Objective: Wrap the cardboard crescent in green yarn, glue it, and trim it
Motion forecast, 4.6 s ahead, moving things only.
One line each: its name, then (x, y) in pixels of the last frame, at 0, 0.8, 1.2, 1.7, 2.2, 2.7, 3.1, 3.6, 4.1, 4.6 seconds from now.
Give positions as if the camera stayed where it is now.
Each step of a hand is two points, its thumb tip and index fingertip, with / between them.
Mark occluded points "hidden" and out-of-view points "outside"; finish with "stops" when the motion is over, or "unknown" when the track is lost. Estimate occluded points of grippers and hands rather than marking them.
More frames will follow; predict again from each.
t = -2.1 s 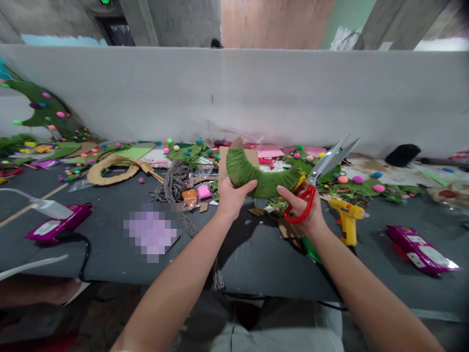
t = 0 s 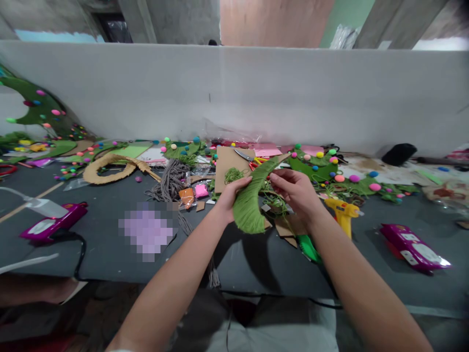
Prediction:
green yarn-wrapped cardboard crescent: (249, 198) (214, 214) (224, 235) (227, 239) (227, 240) (229, 238) (249, 237) (250, 233) stops
small bundle of gray yarn strands: (212, 266) (212, 266) (212, 266) (212, 266) (212, 266) (209, 250) (208, 241) stops
left hand: (253, 178)/(257, 181) (221, 196)/(222, 191) (231, 217)/(232, 213) (232, 221)/(232, 212) (205, 246)/(210, 238) (210, 245)/(215, 235) (206, 239)/(209, 229) (207, 242)/(210, 231) (208, 243)/(211, 234) (210, 235)/(213, 228)
right hand: (273, 176)/(270, 176) (291, 177)/(290, 175) (286, 180)/(286, 174) (269, 197)/(263, 188) (259, 207)/(256, 203) (246, 244)/(240, 211) (268, 234)/(253, 209) (215, 233)/(215, 232) (228, 217)/(231, 220) (283, 158)/(283, 158)

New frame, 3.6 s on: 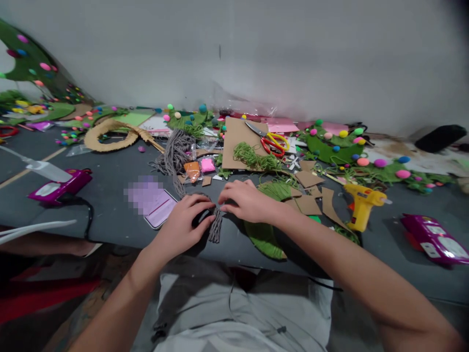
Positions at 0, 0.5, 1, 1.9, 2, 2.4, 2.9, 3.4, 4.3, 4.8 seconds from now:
loose green yarn bunch: (254, 158) (254, 158) (254, 158) (270, 163) (273, 164) (275, 164) (266, 162) (279, 170) (275, 170) (267, 169)
small bundle of gray yarn strands: (216, 217) (216, 216) (218, 217) (205, 200) stops
left hand: (214, 217)/(217, 207) (214, 218)/(217, 210) (217, 211)/(220, 204) (264, 169)/(266, 164) (271, 172)/(274, 162) (271, 176)/(277, 160) (263, 170)/(263, 161) (280, 177)/(283, 161) (271, 159)/(270, 159) (272, 151)/(270, 152)
right hand: (222, 209)/(222, 208) (237, 193)/(240, 197) (306, 131)/(305, 131) (278, 169)/(278, 170) (279, 167)/(279, 169) (290, 163)/(291, 161) (403, 126)/(383, 133) (310, 158)/(311, 149) (327, 138)/(326, 136) (272, 176)/(267, 169)

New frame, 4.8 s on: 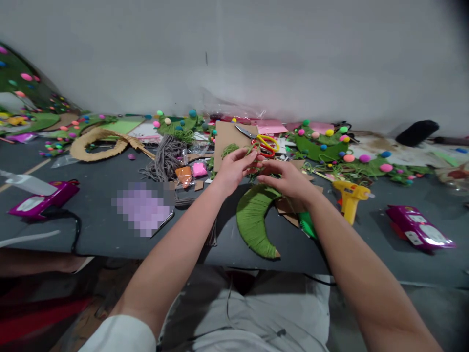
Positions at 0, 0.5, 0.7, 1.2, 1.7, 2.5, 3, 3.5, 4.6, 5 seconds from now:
loose green yarn bunch: (256, 170) (255, 165) (258, 167) (262, 177) (261, 176) (270, 174) (262, 165) (262, 166) (254, 166) (262, 164)
left hand: (259, 153)/(258, 154) (214, 144)/(208, 129) (241, 158)/(244, 135) (256, 163)/(260, 161) (189, 133)/(189, 131) (182, 123)/(190, 135) (159, 133)/(161, 136) (151, 129)/(158, 130) (169, 119)/(197, 110) (163, 121)/(175, 117)
right hand: (261, 177)/(256, 171) (284, 154)/(282, 158) (279, 159)/(276, 160) (266, 169)/(262, 167) (277, 162)/(276, 163) (273, 163)/(271, 167) (287, 149)/(284, 152) (282, 162)/(283, 169) (248, 179)/(240, 155) (279, 148)/(272, 145)

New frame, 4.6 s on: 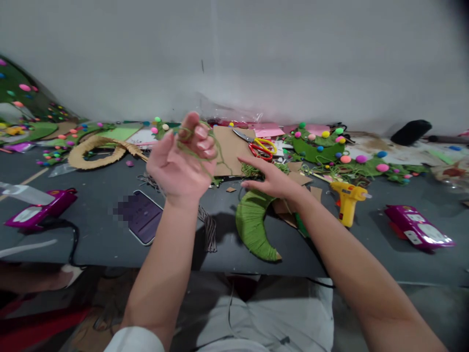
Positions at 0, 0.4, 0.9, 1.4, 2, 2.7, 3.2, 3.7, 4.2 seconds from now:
green yarn-wrapped cardboard crescent: (251, 217) (251, 217) (251, 217) (251, 217) (235, 221) (236, 196) (236, 202) (237, 207) (233, 182)
loose green yarn bunch: (251, 171) (259, 169) (262, 169) (262, 171) (266, 173) (269, 166) (263, 168) (258, 167) (262, 179)
left hand: (166, 128)/(193, 118) (161, 130)/(172, 125) (132, 135)/(143, 124) (241, 169)/(238, 164) (253, 224)/(254, 191) (260, 200)/(264, 165) (264, 193)/(259, 168) (266, 195)/(262, 176) (245, 159)/(243, 152)
right hand: (246, 183)/(238, 159) (276, 153)/(269, 150) (277, 163)/(275, 168) (336, 128)/(324, 140) (294, 144)/(286, 147) (275, 171)/(269, 172) (266, 174)/(259, 172) (268, 175)/(257, 175) (259, 177)/(259, 179)

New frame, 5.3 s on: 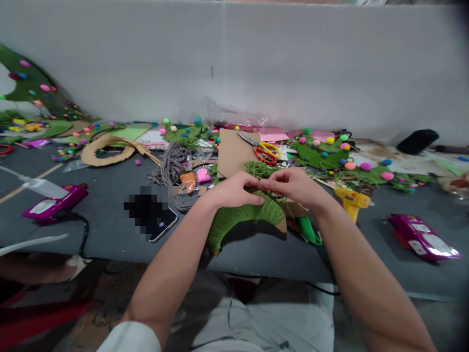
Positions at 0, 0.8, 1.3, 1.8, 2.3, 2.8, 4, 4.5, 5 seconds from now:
green yarn-wrapped cardboard crescent: (240, 211) (238, 188) (240, 187) (232, 181) (236, 204) (240, 211) (239, 185) (237, 183) (238, 188)
loose green yarn bunch: (260, 170) (263, 178) (268, 186) (262, 179) (263, 176) (263, 174) (274, 190) (262, 184) (267, 189)
left hand: (264, 202)/(267, 196) (257, 165)/(255, 161) (253, 160)/(248, 155) (243, 156)/(239, 151) (262, 180)/(261, 176) (269, 197)/(271, 191) (255, 166)/(254, 155) (248, 156)/(244, 149) (251, 160)/(250, 154)
right hand: (262, 185)/(268, 194) (260, 181)/(261, 185) (258, 195)/(252, 176) (258, 184)/(259, 192) (267, 186)/(264, 187) (274, 188)/(280, 190) (284, 174)/(288, 162) (258, 173)/(259, 179) (261, 179)/(263, 183)

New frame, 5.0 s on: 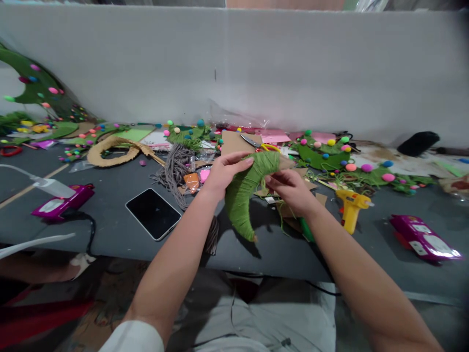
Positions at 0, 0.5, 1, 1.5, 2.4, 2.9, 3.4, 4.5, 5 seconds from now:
green yarn-wrapped cardboard crescent: (242, 188) (248, 195) (251, 187) (253, 186) (238, 191) (233, 188) (225, 173) (222, 199) (234, 191)
loose green yarn bunch: (270, 190) (278, 204) (271, 188) (276, 195) (282, 191) (281, 186) (272, 177) (265, 175) (275, 175)
left hand: (254, 161)/(253, 155) (266, 180)/(266, 171) (260, 165)/(266, 160) (257, 161)/(258, 156) (256, 169)/(254, 165) (250, 165)/(248, 164) (228, 150)/(226, 149) (246, 184)/(244, 186) (247, 176)/(250, 169)
right hand: (264, 179)/(266, 183) (271, 196)/(271, 194) (269, 174)/(270, 177) (272, 175)/(274, 175) (306, 149)/(304, 163) (357, 134)/(337, 154) (373, 141)/(358, 154) (264, 188)/(265, 190) (285, 169)/(285, 167)

